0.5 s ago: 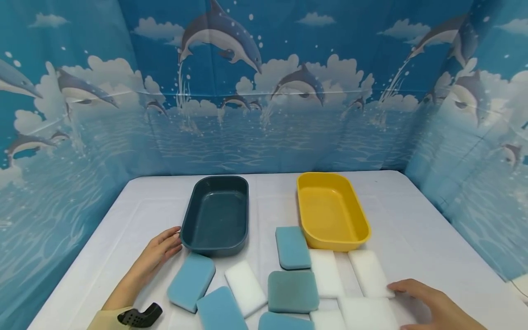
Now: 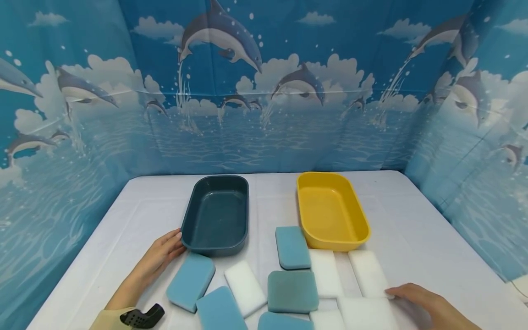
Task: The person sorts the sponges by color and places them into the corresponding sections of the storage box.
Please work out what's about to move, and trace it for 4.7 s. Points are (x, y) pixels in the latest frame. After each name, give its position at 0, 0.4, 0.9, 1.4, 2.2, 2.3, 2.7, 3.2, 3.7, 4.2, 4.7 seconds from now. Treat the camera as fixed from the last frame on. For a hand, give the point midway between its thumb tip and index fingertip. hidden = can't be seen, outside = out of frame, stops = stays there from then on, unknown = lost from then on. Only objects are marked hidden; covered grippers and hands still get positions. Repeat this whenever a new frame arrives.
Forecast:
white rectangular sponge: (368, 314) (368, 314) (369, 316) (373, 316) (381, 316) (380, 315) (380, 312) (382, 309) (367, 292) (354, 278) (337, 268)
right hand: (400, 311) (396, 314) (377, 318) (380, 319) (391, 318) (392, 318) (392, 315) (392, 311) (376, 292) (362, 282) (346, 272)

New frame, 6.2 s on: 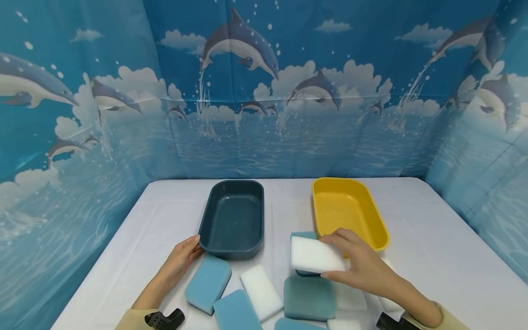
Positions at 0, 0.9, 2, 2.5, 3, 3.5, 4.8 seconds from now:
white rectangular sponge: (318, 256) (299, 248) (270, 232) (259, 226) (249, 225) (242, 224) (234, 232)
right hand: (327, 258) (310, 251) (282, 235) (272, 228) (262, 227) (255, 226) (247, 229)

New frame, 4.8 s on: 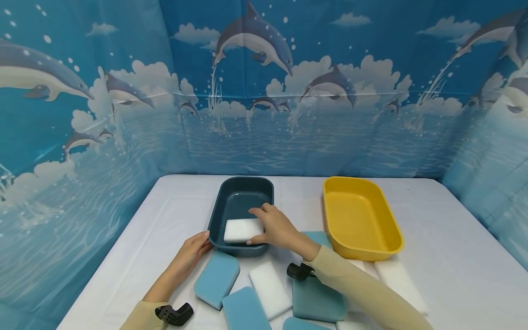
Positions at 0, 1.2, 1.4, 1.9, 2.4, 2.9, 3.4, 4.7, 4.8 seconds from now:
right hand: (256, 227) (260, 226) (262, 228) (271, 230) (277, 233) (284, 236) (291, 238) (311, 247) (312, 248)

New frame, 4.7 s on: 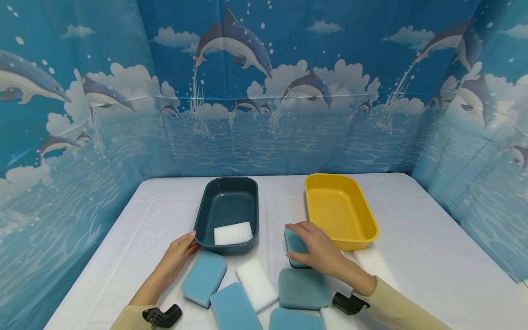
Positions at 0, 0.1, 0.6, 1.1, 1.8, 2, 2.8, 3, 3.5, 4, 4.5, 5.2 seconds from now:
white rectangular sponge: (377, 270) (377, 270) (377, 270) (377, 270) (377, 270) (377, 270) (377, 270) (377, 270) (371, 271) (374, 271) (374, 272) (360, 269)
right hand: (294, 240) (295, 241) (309, 249) (328, 254) (345, 258) (352, 259) (375, 266) (375, 267) (377, 271) (385, 273) (384, 275) (371, 273)

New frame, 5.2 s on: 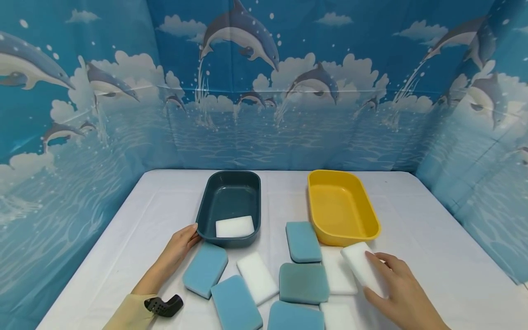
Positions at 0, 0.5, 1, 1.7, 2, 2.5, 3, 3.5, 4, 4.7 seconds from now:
white rectangular sponge: (363, 268) (349, 261) (335, 253) (314, 242) (311, 240) (303, 236) (294, 232) (287, 227) (276, 223) (263, 216)
right hand: (372, 271) (355, 263) (342, 255) (322, 245) (319, 242) (310, 238) (303, 234) (295, 228) (285, 224) (273, 220)

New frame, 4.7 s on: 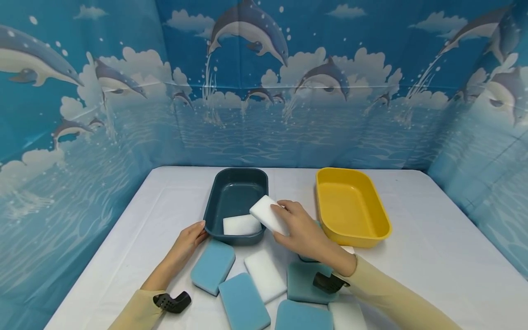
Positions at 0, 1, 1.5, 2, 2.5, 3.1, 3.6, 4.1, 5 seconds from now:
white rectangular sponge: (271, 214) (257, 206) (251, 203) (245, 205) (243, 213) stops
right hand: (281, 219) (267, 209) (262, 206) (255, 207) (255, 207) (260, 210) (267, 212) (274, 216) (289, 227)

